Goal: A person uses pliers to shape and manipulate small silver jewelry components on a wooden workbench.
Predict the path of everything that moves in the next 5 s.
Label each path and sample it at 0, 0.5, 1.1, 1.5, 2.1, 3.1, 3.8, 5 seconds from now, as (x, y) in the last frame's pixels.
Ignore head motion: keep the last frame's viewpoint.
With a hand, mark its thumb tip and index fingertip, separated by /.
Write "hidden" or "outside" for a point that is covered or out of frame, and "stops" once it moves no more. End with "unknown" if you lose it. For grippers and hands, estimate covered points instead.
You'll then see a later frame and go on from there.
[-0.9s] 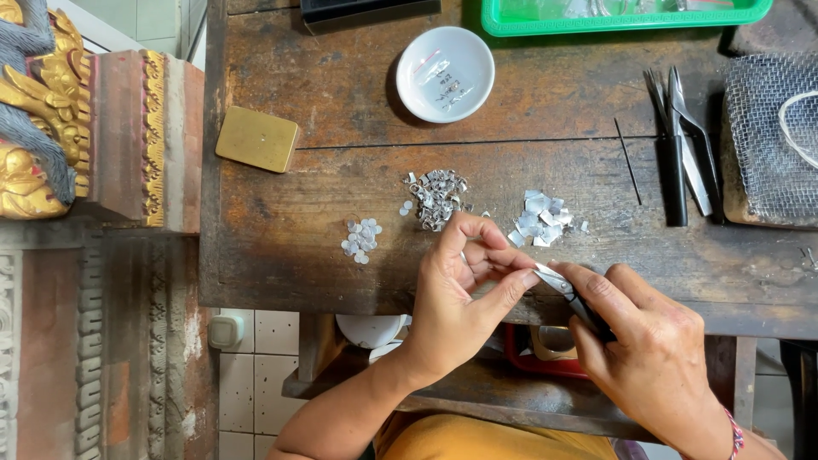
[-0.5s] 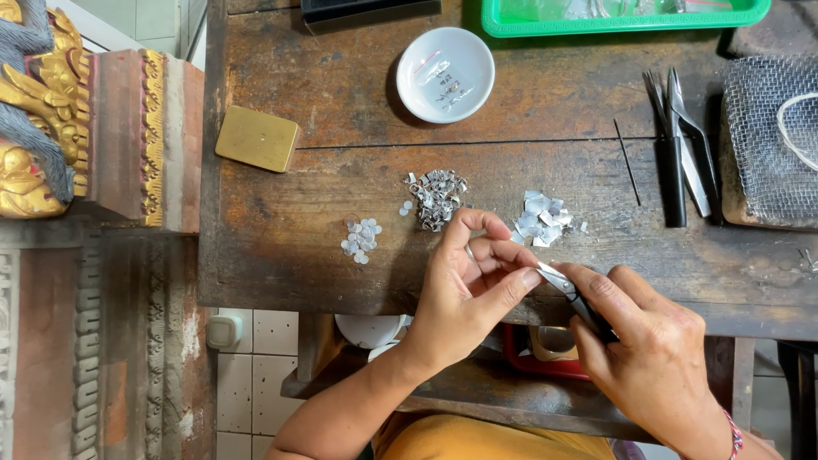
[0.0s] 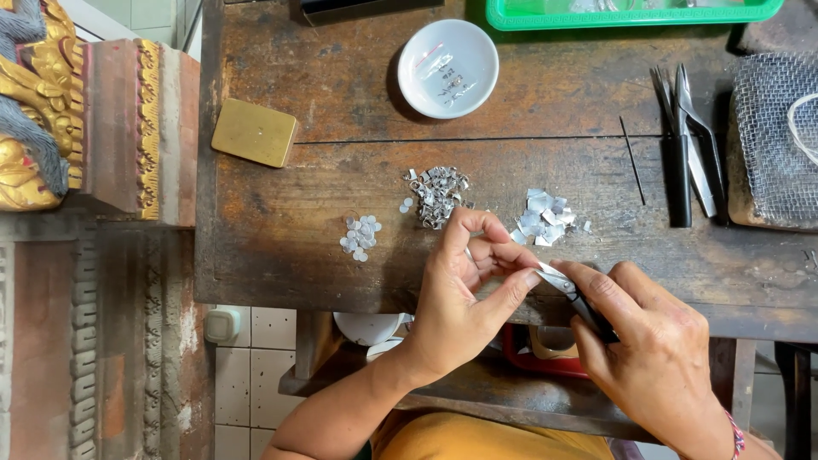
black-handled metal snips: (576, 299) (578, 300) (580, 303) (584, 302) (602, 284) (580, 297) stops
small silver disc: (537, 268) (537, 267) (537, 270) (534, 262) (531, 252) (536, 271) (540, 272) (543, 273)
left hand: (534, 274)/(503, 248) (535, 273)/(506, 252) (533, 272)/(541, 248) (539, 272)/(553, 265) (528, 262)/(527, 238) (534, 273)/(525, 262) (536, 276)/(519, 255) (537, 276)/(519, 256)
right hand: (586, 308)/(558, 266) (585, 313)/(561, 271) (588, 320)/(564, 277) (590, 320)/(568, 273) (609, 303)/(588, 254) (586, 309)/(560, 264) (582, 312)/(559, 267) (594, 311)/(566, 263)

